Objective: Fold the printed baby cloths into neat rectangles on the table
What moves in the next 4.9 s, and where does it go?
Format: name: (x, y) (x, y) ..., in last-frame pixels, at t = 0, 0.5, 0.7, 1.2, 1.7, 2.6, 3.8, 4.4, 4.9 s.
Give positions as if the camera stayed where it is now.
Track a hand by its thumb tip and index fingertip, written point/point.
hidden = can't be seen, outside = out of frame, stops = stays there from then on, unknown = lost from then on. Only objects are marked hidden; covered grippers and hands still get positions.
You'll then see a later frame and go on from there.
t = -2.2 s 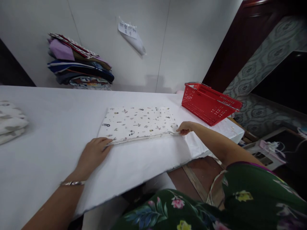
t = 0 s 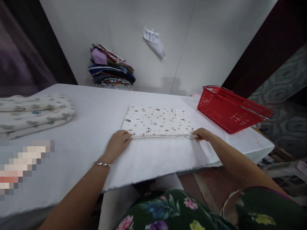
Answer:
left hand: (131, 138)/(133, 136) (132, 138)/(133, 136) (141, 135)/(141, 134) (153, 135)/(152, 137) (153, 136)/(155, 136) (152, 136)/(155, 137) (149, 138)/(150, 138) (121, 138)/(124, 136) (144, 135)/(141, 127)

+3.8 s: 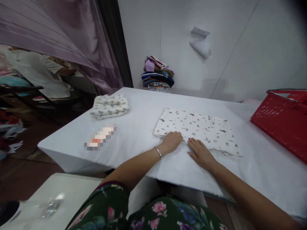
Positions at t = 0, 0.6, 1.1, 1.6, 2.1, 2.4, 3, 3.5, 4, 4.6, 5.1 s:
left hand: (178, 140)/(180, 140) (155, 133)/(157, 132) (174, 136)/(173, 128) (173, 134)/(171, 128) (169, 127)/(167, 121) (175, 121)/(171, 116) unknown
right hand: (189, 152)/(186, 141) (189, 152)/(186, 141) (187, 152)/(186, 140) (204, 149)/(206, 138) (216, 135)/(219, 130) (210, 129)/(212, 123) (207, 121)/(210, 118) (208, 121)/(211, 118) (208, 120)/(211, 117) (221, 127)/(223, 123) (229, 144)/(232, 137)

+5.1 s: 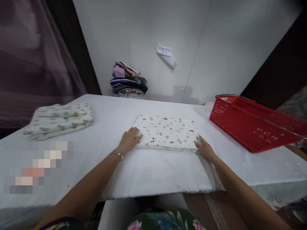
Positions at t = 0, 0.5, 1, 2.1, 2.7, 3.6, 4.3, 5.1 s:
left hand: (141, 136)/(140, 131) (143, 147)/(144, 144) (144, 147)/(146, 146) (153, 145)/(153, 147) (154, 144)/(152, 146) (154, 147)/(154, 147) (155, 145)/(153, 146) (154, 148)/(154, 146)
right hand: (196, 142)/(198, 136) (181, 148)/(178, 145) (165, 148)/(162, 146) (167, 147)/(164, 146) stops

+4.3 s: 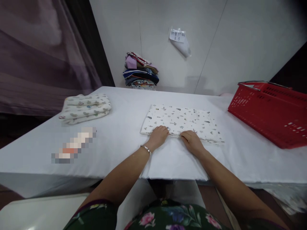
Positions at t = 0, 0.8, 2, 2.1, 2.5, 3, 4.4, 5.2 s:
left hand: (169, 134)/(168, 134) (168, 136)/(168, 134) (142, 133)/(146, 132) (142, 134)/(146, 131) (175, 139)/(178, 135) (174, 136)/(176, 136) stops
right hand: (182, 137)/(179, 135) (181, 137)/(179, 137) (181, 138)/(178, 137) (181, 138)/(178, 137) (181, 137)/(178, 135) (205, 140)/(201, 137) (219, 137)/(223, 142) (218, 139)/(223, 143)

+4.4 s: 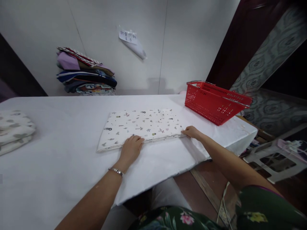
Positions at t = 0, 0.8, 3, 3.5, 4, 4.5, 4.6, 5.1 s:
white printed baby cloth: (144, 127) (143, 127) (149, 128) (149, 131) (148, 130) (148, 129) (148, 129) (144, 129)
left hand: (142, 143)/(144, 141) (141, 144)/(144, 142) (124, 117)/(121, 114) (122, 117)/(117, 114) stops

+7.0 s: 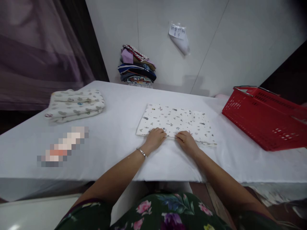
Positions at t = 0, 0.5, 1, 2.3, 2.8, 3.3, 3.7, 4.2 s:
left hand: (165, 137)/(166, 137) (166, 135)/(165, 136) (165, 137)/(166, 135) (165, 138)/(166, 137) (164, 137)/(166, 137) (164, 137)/(165, 137) (164, 139)/(165, 138) (142, 135)/(144, 135)
right hand: (176, 138)/(173, 137) (173, 137)/(171, 135) (174, 137)/(171, 136) (194, 142)/(190, 138) (200, 144)/(197, 139) (210, 144)/(206, 140) (206, 147)/(203, 141) (189, 147)/(186, 140)

